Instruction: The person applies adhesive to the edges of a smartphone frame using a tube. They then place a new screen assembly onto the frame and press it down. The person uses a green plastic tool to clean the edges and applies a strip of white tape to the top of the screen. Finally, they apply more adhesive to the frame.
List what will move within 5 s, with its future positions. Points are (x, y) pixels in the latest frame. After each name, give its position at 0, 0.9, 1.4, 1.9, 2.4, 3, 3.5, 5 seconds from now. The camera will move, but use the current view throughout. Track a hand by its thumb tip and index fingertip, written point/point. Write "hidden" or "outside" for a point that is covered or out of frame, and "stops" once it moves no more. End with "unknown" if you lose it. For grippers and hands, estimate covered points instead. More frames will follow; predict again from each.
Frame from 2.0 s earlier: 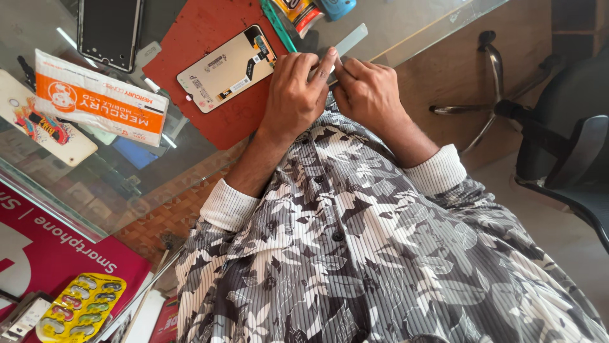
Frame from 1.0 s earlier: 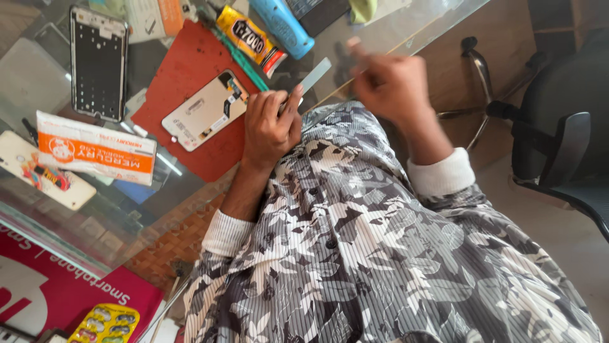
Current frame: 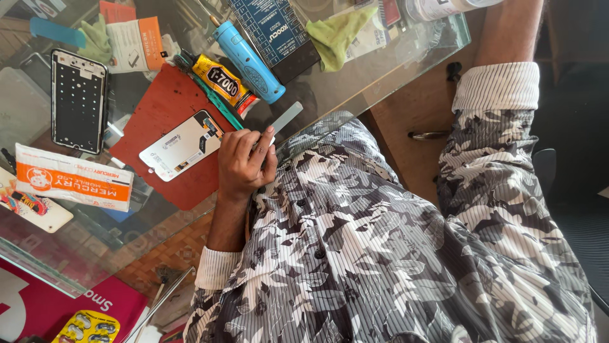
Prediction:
white tape roll: (268, 142) hidden hidden (266, 146) (273, 133) (280, 118) (282, 120) (277, 126)
round metal watch-like case: hidden (329, 106) (313, 100) hidden hidden hidden hidden hidden
left hand: (271, 145)/(271, 127) (322, 125)/(315, 106) (296, 114)/(289, 112) (268, 114)/(267, 102) (291, 119)/(284, 114) (279, 124)/(280, 103) (277, 125)/(284, 103) (289, 125)/(281, 109)
right hand: (461, 24)/outside (356, 102)/(325, 47) (335, 101)/(316, 59) (373, 38)/(366, 14) (301, 119)/(296, 113) (307, 94)/(309, 91) (312, 100)/(314, 99) (353, 70)/(346, 60)

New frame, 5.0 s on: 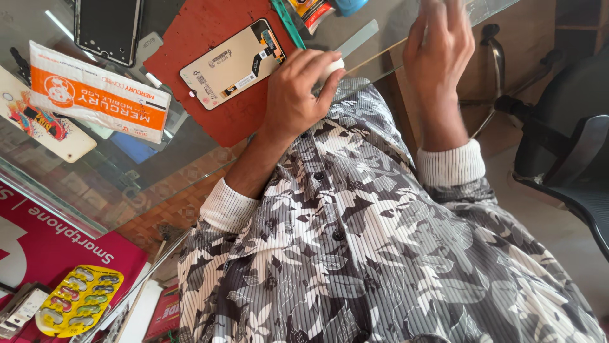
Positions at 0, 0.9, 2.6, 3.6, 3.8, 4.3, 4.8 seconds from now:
white tape roll: (330, 71) (307, 84) hidden hidden hidden hidden hidden
small piece of tape: hidden hidden outside (419, 11) (400, 25) (333, 63) (321, 75)
left hand: (342, 74)/(336, 53) (326, 75)/(300, 81) outside (298, 71)/(260, 22) (298, 65)/(261, 22) (338, 79)/(334, 62) (321, 87)/(316, 80)
right hand: (424, 21)/(422, 6) (383, 29)/(381, 23) outside outside (413, 9)/(411, 3) (405, 88)/(341, 57) (362, 115)/(328, 76)

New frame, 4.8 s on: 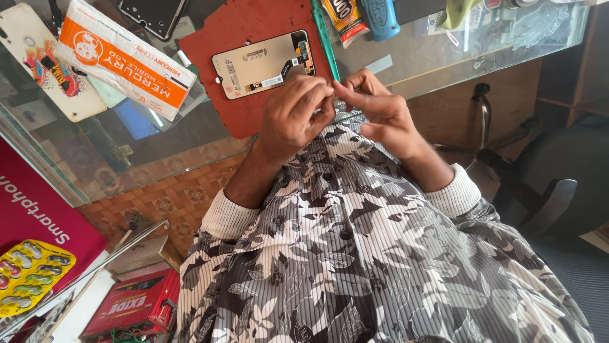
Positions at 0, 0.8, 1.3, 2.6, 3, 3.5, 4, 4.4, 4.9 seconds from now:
phone screen assembly: (264, 64) (264, 64) (264, 64) (288, 64) (289, 66) (289, 65) (296, 79) (303, 102) (328, 120)
strip of white tape: (379, 65) (379, 65) (379, 65) (379, 65) (379, 65) (379, 65) (383, 70) (384, 75) (344, 64)
small piece of tape: (332, 88) (339, 114) (342, 112) hidden hidden hidden hidden hidden hidden
left hand: (329, 99)/(327, 91) (335, 118)/(337, 121) (335, 112)/(339, 117) (303, 76)/(291, 43) (302, 75)/(292, 44) (309, 75)/(293, 44) (292, 43)/(288, 36) (294, 53)/(305, 59) (331, 53)/(347, 79)
right hand: (364, 130)/(338, 90) (345, 126)/(347, 109) (346, 109)/(349, 105) (388, 71)/(398, 59) (389, 72)/(401, 59) (393, 67)/(401, 59) (398, 71)/(400, 65) (410, 65)/(413, 57) (367, 59)/(370, 52)

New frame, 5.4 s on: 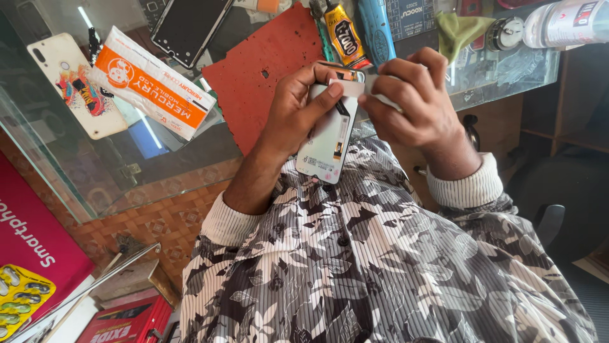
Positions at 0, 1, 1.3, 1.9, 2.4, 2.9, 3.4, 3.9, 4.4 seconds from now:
phone screen assembly: (329, 126) (345, 143) (344, 144) (343, 142) (342, 141) stops
left hand: (337, 89)/(340, 87) (341, 111)/(342, 78) (339, 103)/(346, 91) (337, 94)/(342, 89) (336, 94)/(339, 88) stops
right hand: (367, 104)/(365, 99) (372, 90)/(379, 92) (373, 92)/(381, 93) (376, 94)/(374, 93) (375, 103)/(375, 94) (377, 94)/(377, 94) (373, 95)/(373, 92) (370, 96)/(372, 97) (369, 97)/(368, 97)

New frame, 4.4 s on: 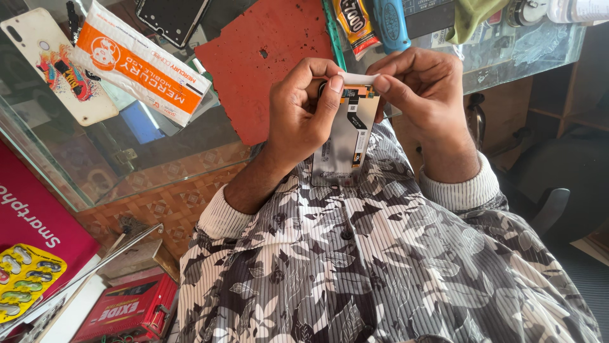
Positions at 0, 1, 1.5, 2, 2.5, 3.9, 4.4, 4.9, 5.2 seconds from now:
phone screen assembly: (345, 131) (344, 134) (344, 137) (345, 137) (345, 138) (345, 139) (346, 139) (345, 114) (333, 93)
strip of white tape: (358, 79) (350, 95) (354, 96) (355, 97) (355, 98) (357, 99) (355, 100) (344, 79) hidden
left hand: (340, 80)/(340, 79) (342, 103)/(339, 79) (341, 100)/(339, 94) (341, 102)/(339, 96) (334, 106)/(337, 97) (350, 95)/(348, 92) (346, 101)/(351, 99) (330, 94)/(333, 79) (322, 106)/(321, 83)
right hand: (380, 82)/(379, 82) (364, 101)/(366, 92) (366, 106)/(368, 96) (371, 107)/(372, 98) (370, 107)/(372, 101) (367, 107)/(370, 103) (369, 108)/(371, 104) (395, 111)/(392, 65) (328, 123)/(340, 66)

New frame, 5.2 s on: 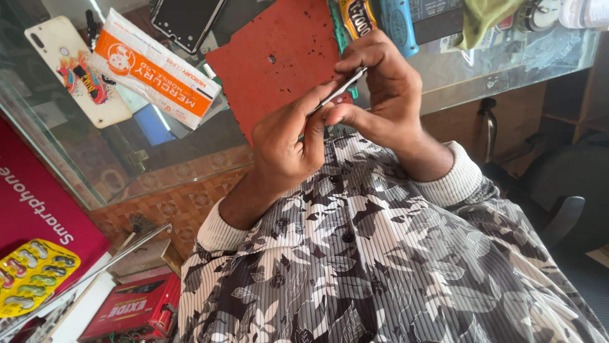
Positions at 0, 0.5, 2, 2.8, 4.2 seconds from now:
phone screen assembly: (339, 91) (336, 97) (330, 101) (311, 115) (249, 83)
left hand: (327, 105)/(326, 81) (317, 116)/(319, 94) (318, 118)/(311, 97) (314, 113)/(294, 105) (239, 101)/(215, 85)
right hand: (333, 122)/(346, 65) (329, 121)/(336, 92) (348, 89)/(344, 77) (327, 114)/(327, 94) (288, 123)/(285, 86)

